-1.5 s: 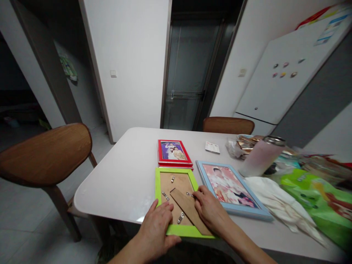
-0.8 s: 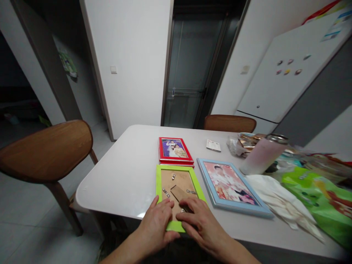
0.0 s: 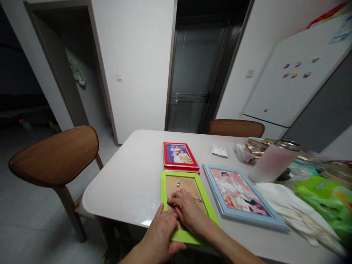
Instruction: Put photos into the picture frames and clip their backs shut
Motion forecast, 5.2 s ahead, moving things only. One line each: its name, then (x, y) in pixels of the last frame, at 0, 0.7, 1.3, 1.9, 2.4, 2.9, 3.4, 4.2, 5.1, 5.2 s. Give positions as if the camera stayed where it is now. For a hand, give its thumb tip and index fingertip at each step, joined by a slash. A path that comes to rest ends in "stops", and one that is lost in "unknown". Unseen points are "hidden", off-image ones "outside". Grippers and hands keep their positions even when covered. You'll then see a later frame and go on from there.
lime green picture frame: (186, 202) (186, 203) (186, 203) (247, 180) (242, 193) stops
larger red picture frame: (180, 155) (180, 155) (180, 155) (180, 155) (180, 155) (180, 155) (181, 177) (179, 207) (179, 206) (178, 204)
purple wedding photo with cream printed back: (179, 154) (179, 154) (179, 154) (179, 154) (179, 154) (180, 155) (182, 175) hidden hidden hidden
left hand: (185, 252)/(181, 232) (183, 251)/(183, 227) (185, 248)/(183, 226) (233, 204)/(213, 175) (223, 213)/(218, 195) (169, 185)/(166, 182) (167, 184)/(165, 181) (202, 252)/(210, 247) (170, 252)/(171, 235) (170, 251)/(171, 235)
right hand: (173, 204)/(167, 206) (177, 180)/(176, 183) (197, 173)/(196, 177) unknown

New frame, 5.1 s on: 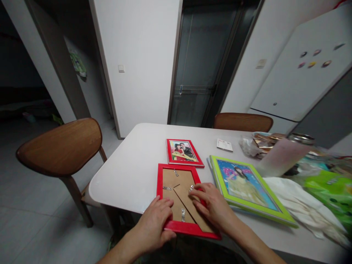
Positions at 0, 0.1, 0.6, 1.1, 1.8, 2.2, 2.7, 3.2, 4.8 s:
larger brown backing board: (183, 196) (181, 193) (181, 194) (179, 196) (181, 190) (145, 187) (136, 191) (127, 191) (127, 191)
purple wedding photo with cream printed back: hidden hidden hidden hidden hidden (182, 194) (183, 193) (160, 173) (176, 185)
left hand: (175, 240)/(176, 224) (175, 239)/(175, 224) (175, 238)/(175, 224) (173, 239)/(174, 223) (172, 216)/(167, 188) (137, 188)/(134, 177) (141, 194)/(140, 177) (156, 189)/(158, 170) (167, 190)/(164, 178)
right hand: (193, 198)/(187, 195) (188, 211)/(181, 210) (167, 189)/(165, 190) (174, 174)/(173, 171) (189, 201)/(183, 188) (199, 199)/(198, 187) (203, 195)/(205, 177) (200, 192)/(202, 176) unknown

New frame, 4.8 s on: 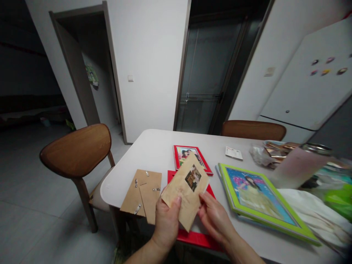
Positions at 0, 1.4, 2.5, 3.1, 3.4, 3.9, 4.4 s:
larger brown backing board: (143, 193) (146, 182) (192, 202) (191, 199) (191, 199) (189, 198) (190, 202)
purple wedding photo with cream printed back: (186, 191) (191, 203) hidden hidden hidden hidden hidden
left hand: (178, 194)/(175, 183) (135, 201)/(142, 192) (195, 255)/(189, 231) (191, 248)/(186, 229) (191, 248)/(186, 230) stops

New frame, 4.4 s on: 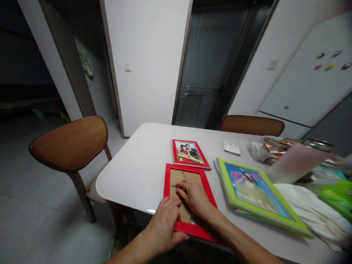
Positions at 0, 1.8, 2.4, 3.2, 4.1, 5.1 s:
larger red picture frame: (190, 199) (262, 181) (256, 187) stops
smaller red picture frame: (189, 153) (189, 153) (189, 153) (180, 182) (170, 185) (174, 189)
purple wedding photo with cream printed back: hidden (267, 179) (259, 186) (255, 188) stops
photo of couple in red dress and dark suit: (189, 153) (189, 153) (189, 153) (181, 181) hidden hidden
left hand: (187, 244)/(183, 221) (249, 195)/(227, 169) (225, 188)/(217, 172) (202, 235)/(201, 205) (153, 206)/(147, 188) (167, 222)/(163, 207)

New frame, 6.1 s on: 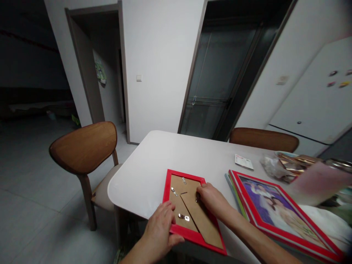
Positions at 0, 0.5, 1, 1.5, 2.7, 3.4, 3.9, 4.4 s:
smaller red picture frame: (190, 208) (191, 206) (191, 206) (195, 204) (202, 208) stops
smaller brown backing board: (189, 206) (189, 205) (189, 201) (159, 191) (145, 192) stops
photo of couple in red dress and dark suit: hidden hidden hidden (192, 201) (167, 194) (170, 195) (188, 189) (201, 204)
left hand: (185, 243)/(178, 225) (186, 245)/(180, 224) (188, 239)/(181, 211) (151, 185)/(146, 176) (147, 198)/(145, 183) (170, 220)/(175, 200) (181, 193)/(178, 181) (188, 226)/(190, 204)
right hand: (204, 195)/(199, 199) (185, 181)/(182, 179) (197, 208)/(192, 194) (206, 199)/(203, 188) (219, 203)/(218, 191) (183, 194)/(184, 185) (200, 190)/(195, 179) (215, 197)/(206, 185)

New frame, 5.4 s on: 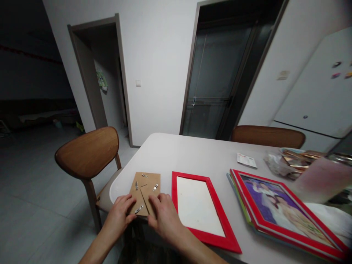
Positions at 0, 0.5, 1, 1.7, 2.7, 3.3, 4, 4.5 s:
smaller red picture frame: (199, 206) (199, 206) (198, 202) (200, 204) (200, 205) (198, 207) (198, 203) (277, 191)
smaller brown backing board: (145, 194) (197, 204) (197, 201) (198, 203) (198, 202) (197, 206) (197, 201) hidden
photo of couple in red dress and dark suit: (198, 205) hidden hidden hidden hidden hidden hidden (250, 187)
left hand: (135, 212)/(139, 201) (192, 227)/(193, 217) (198, 240)/(193, 223) (200, 244)/(193, 221) (198, 245)/(192, 224) (196, 247)/(191, 221) (188, 234)/(186, 220) (238, 199)/(209, 176)
right hand: (151, 217)/(149, 199) (219, 229)/(210, 212) (211, 218)/(205, 206) (210, 205)/(208, 200) (194, 206)/(187, 198) (189, 188)/(186, 188) (214, 179)/(208, 177) (278, 202)/(262, 192)

